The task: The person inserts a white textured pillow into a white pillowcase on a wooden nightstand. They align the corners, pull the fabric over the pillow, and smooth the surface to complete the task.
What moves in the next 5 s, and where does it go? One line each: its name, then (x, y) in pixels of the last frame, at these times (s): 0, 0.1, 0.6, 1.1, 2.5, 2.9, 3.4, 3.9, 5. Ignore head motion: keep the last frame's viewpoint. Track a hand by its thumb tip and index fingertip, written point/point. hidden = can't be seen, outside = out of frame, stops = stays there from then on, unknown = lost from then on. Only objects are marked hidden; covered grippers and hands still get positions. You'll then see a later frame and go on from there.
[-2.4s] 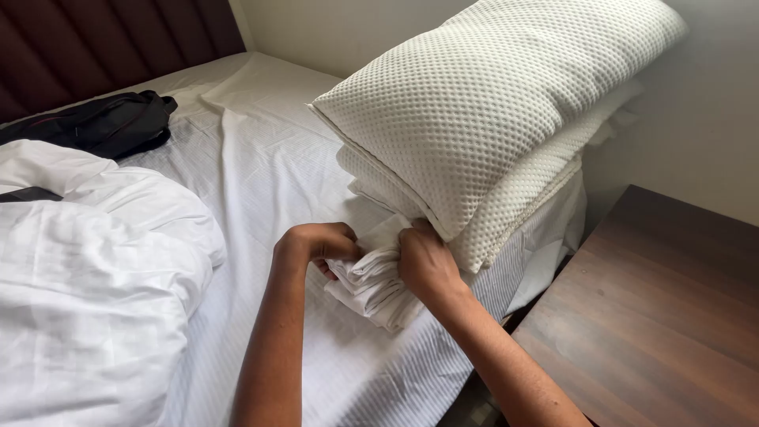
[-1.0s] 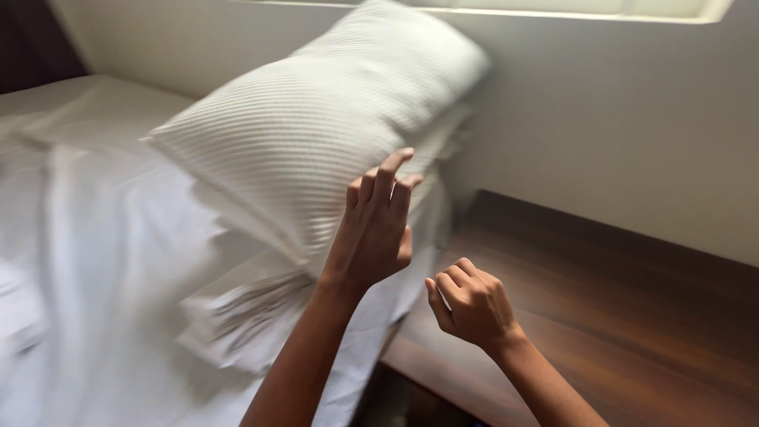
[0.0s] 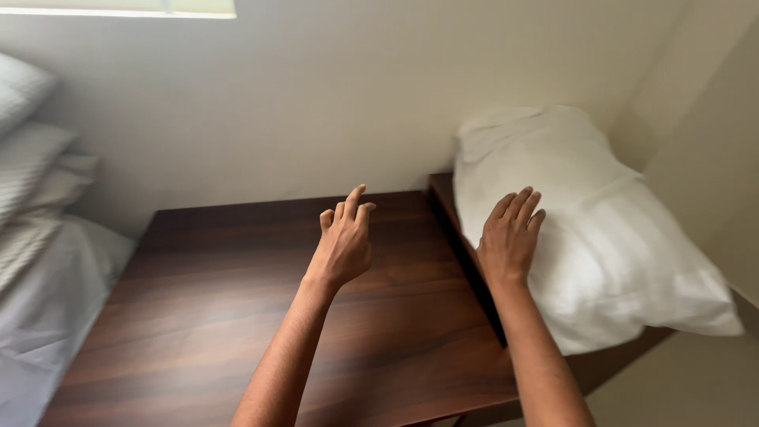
white pillowcase: (575, 225) (575, 225) (611, 205) (694, 227) (628, 221) (616, 220) (623, 224) (615, 222) (631, 218)
left hand: (352, 240)/(368, 206) (357, 236)/(372, 203) (372, 231)/(393, 200) (433, 217)/(448, 178) (516, 228)/(509, 175) (445, 192)/(415, 188) (410, 181)/(405, 200) (414, 188)/(423, 190) (432, 235)/(440, 228)
right hand: (498, 225)/(516, 193) (497, 221)/(521, 188) (527, 208)/(530, 212) (561, 250)/(567, 248) (644, 268)/(640, 218) (566, 260)/(603, 208) (687, 254)/(726, 234) (727, 260)/(757, 279) (659, 246)/(732, 237)

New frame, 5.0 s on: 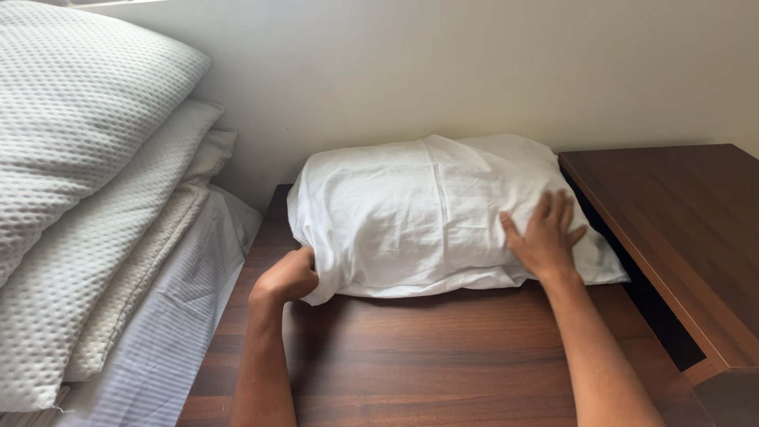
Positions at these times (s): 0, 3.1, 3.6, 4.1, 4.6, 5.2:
left hand: (307, 273)/(317, 262) (329, 245)/(322, 222) (327, 241)/(323, 225) (309, 247)/(320, 223) (307, 240)/(322, 220) (312, 236)/(320, 220)

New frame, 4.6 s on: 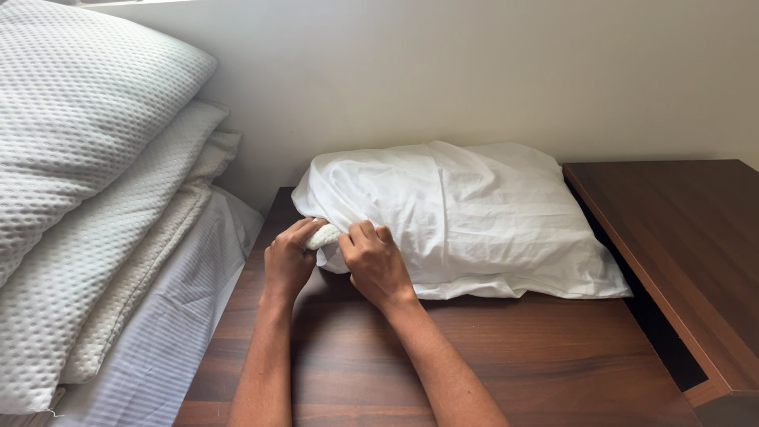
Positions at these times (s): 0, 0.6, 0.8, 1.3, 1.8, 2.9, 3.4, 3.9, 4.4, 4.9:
white pillowcase: (448, 221) (452, 220) (453, 221) (451, 220) (456, 225) (455, 234) (454, 237) (452, 240) stops
white textured pillow: (323, 236) (323, 229) (323, 231) (338, 234) (348, 233) (332, 260) (331, 289) (331, 310) (340, 321) (338, 321)
left hand: (312, 241)/(327, 221) (317, 237)/(325, 221) (320, 238)/(327, 223) (311, 239)/(322, 224) (320, 239)/(328, 220) (313, 234)/(325, 233) (312, 247)/(309, 242) (294, 248)/(295, 242) (305, 253)/(305, 243) (314, 242)/(310, 233)
right hand: (362, 249)/(353, 249) (331, 262)/(332, 250) (337, 254)/(339, 246) (380, 243)/(375, 241) (393, 264)/(382, 212) (357, 273)/(356, 275) (362, 299)/(367, 305) (362, 320)/(371, 317) (373, 322)/(383, 313) (360, 330)/(380, 316)

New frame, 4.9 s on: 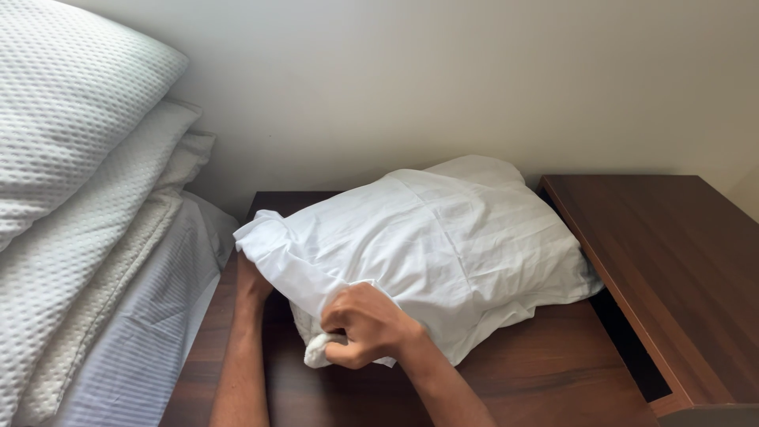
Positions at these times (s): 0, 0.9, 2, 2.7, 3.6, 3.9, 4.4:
white pillowcase: (433, 251) (450, 257) (456, 261) (448, 252) (441, 245) (441, 243) (450, 248)
white textured pillow: (313, 332) (331, 325) (336, 318) (322, 277) (318, 255) (321, 253) (324, 257)
left hand: (288, 244)/(283, 234) (290, 245)/(292, 249) (293, 237)/(289, 231) (292, 233)/(271, 213) (328, 259)/(279, 240) (319, 251)/(277, 236) (345, 280)/(336, 270)
right hand: (338, 346)/(360, 331) (297, 243)/(299, 235) (361, 301)/(335, 257) (334, 303)/(325, 240) (354, 272)/(344, 252) (361, 264)/(351, 256) (360, 258)/(356, 243)

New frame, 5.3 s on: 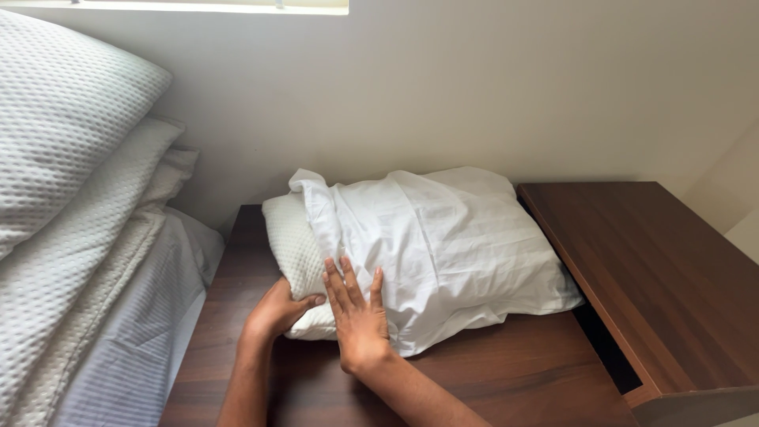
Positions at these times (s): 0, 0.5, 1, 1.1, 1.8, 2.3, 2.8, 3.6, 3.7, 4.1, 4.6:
white pillowcase: (433, 255) (434, 255) (429, 251) (429, 252) (433, 253) (425, 253) (439, 252) (438, 248) (440, 246) (441, 248) (447, 244)
white textured pillow: (302, 259) (304, 254) (300, 242) (300, 243) (305, 251) (292, 246) (301, 239) (303, 239) (303, 237) (308, 235) (314, 238)
left hand: (322, 294)/(310, 274) (321, 290)/(321, 289) (291, 266)/(277, 247) (289, 267)/(275, 246) (287, 273)/(274, 247) (291, 296)/(272, 242) (336, 304)/(331, 253) (331, 278)/(333, 252) (330, 274)/(332, 249) (327, 267)/(336, 239) (321, 265)/(333, 237)
right hand: (351, 342)/(326, 273) (336, 316)/(328, 262) (299, 320)/(311, 322) (300, 329)/(312, 333) (353, 325)/(355, 332) (324, 316)/(337, 325) (352, 295)/(352, 263) (360, 299)/(353, 260) (357, 301)/(352, 259) (362, 271)/(354, 240) (396, 276)/(379, 228)

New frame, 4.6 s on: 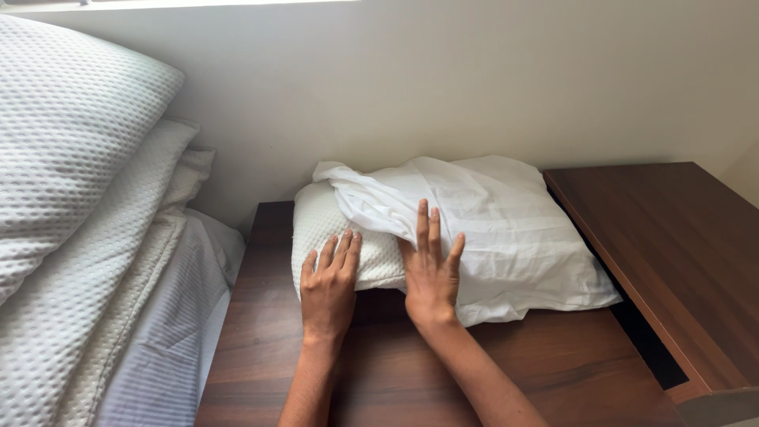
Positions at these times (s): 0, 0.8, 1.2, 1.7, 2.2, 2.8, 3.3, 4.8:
white pillowcase: (474, 237) (467, 241) (466, 239) (470, 245) (464, 248) (468, 247) (469, 247) (473, 256)
white textured pillow: (336, 235) (325, 229) (325, 232) (332, 237) (320, 243) (340, 284) (342, 293) (355, 327)
left hand: (343, 262)/(355, 233) (336, 256)/(341, 232) (330, 256)/(343, 233) (332, 266)/(348, 243) (342, 294)/(348, 282) (357, 292)/(357, 292) (335, 266)/(301, 236) (320, 258)/(317, 263)
right hand: (420, 271)/(402, 221) (361, 325)/(366, 321) (388, 311)/(392, 320) (404, 316)/(406, 320) (365, 298)/(370, 291) (372, 279)/(397, 229) (373, 274)/(404, 264) (361, 275)/(385, 261)

